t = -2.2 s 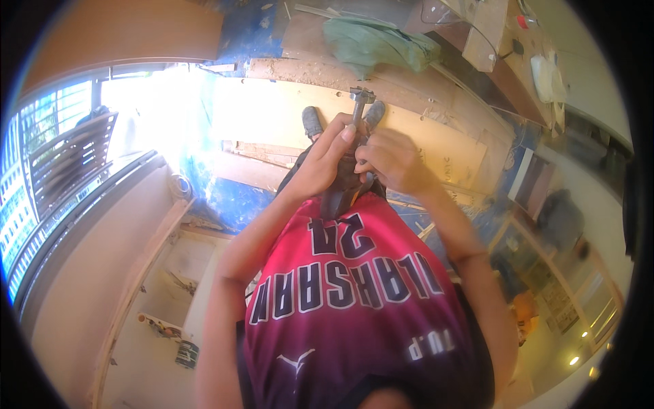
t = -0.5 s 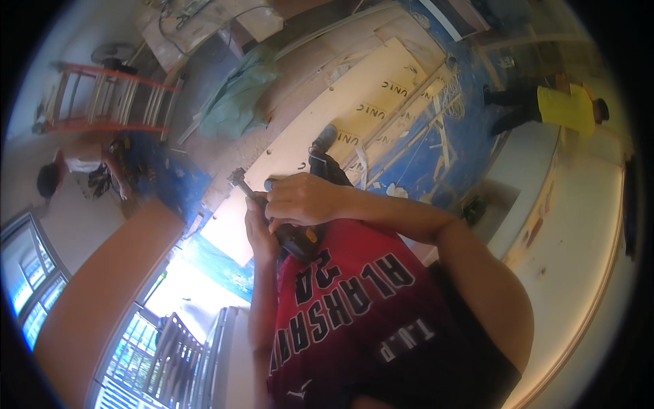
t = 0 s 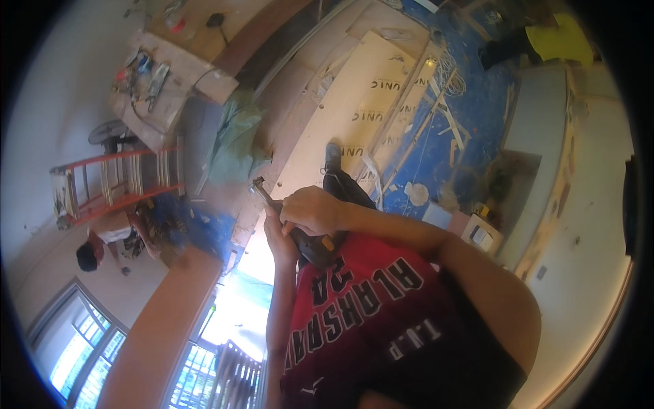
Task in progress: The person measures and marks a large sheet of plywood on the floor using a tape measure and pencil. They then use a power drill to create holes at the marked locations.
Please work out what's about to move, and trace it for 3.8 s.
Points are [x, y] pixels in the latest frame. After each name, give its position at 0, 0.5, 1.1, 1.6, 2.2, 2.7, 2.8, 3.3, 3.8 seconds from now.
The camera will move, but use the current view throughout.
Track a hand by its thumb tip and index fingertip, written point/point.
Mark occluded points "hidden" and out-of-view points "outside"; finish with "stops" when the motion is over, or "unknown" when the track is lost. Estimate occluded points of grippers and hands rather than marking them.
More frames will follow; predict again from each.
gray corded power drill: [308, 239] [365, 141] [418, 25] [416, 10] [383, 14] outside outside outside outside
left hand: [263, 209]/[290, 204] [336, 96]/[347, 109] outside/[428, 16] outside outside outside outside outside outside
right hand: [287, 229]/[293, 221] [356, 120]/[363, 111] [470, 23]/[470, 17] [470, 47]/[463, 48] [440, 21]/[433, 19] [456, 36]/[453, 27] [449, 35]/[446, 27] [450, 48]/[448, 41] [440, 27]/[456, 22]

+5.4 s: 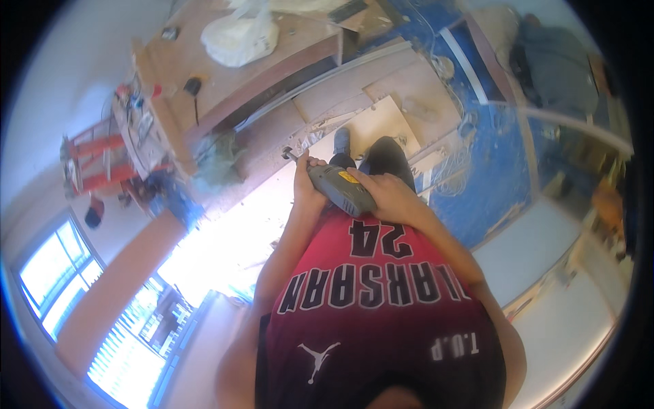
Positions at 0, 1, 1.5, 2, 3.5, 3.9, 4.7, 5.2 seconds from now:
gray corded power drill: [340, 188] [365, 96] [435, 96] [462, 124] [444, 111] stops
left hand: [306, 152]/[309, 163] [337, 353]/[321, 354] [416, 145]/[410, 144] [411, 159]/[412, 161] [407, 182]/[407, 186] [406, 184]/[407, 185] [405, 182]/[405, 177] [405, 183]/[407, 179]
right hand: [369, 205]/[352, 168] [374, 98]/[372, 98] [440, 107]/[441, 109] [465, 134]/[466, 137] [449, 122]/[450, 127] stops

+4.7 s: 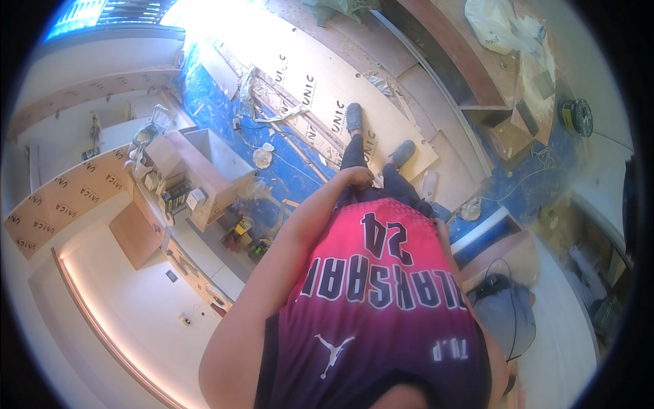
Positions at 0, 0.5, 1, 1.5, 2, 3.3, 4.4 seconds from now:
gray corded power drill: [441, 213] [440, 212] [439, 210] [433, 212] [424, 209] [411, 153] [415, 158]
left hand: [370, 184]/[373, 184] [369, 185]/[372, 186] [363, 180]/[362, 178] [348, 176]/[341, 172] [341, 175]/[336, 173] [406, 140]/[420, 134] [411, 141]/[417, 140]
right hand: [432, 218]/[429, 219] [431, 219]/[428, 220] [430, 218]/[427, 219] [424, 217]/[423, 217] [415, 216]/[418, 214] [407, 165]/[419, 159] [414, 168]/[423, 162]

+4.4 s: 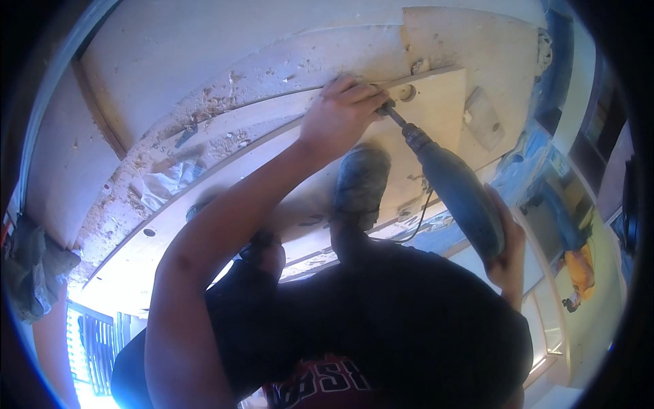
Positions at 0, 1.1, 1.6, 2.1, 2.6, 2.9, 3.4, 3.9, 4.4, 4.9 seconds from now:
gray corded power drill: [458, 187] [461, 183] [471, 184] [423, 173] [418, 157] [404, 146] [397, 149] [399, 152] [401, 150] [407, 152]
left hand: [379, 117]/[384, 95] [377, 117]/[384, 95] [470, 156]/[406, 103] [431, 131]/[419, 140] [411, 134]/[400, 139] [403, 134]/[397, 139] [391, 142]/[379, 141] [396, 142]/[385, 146] [401, 142]/[391, 148] [407, 143]/[398, 150]
right hand: [486, 237]/[488, 184] [493, 226]/[492, 178] [493, 217]/[493, 167] [434, 198]/[444, 165] [437, 183]/[439, 162] [429, 180]/[430, 163] [424, 188]/[430, 167] [421, 191]/[428, 164] [425, 187]/[430, 167] [428, 189]/[434, 168]

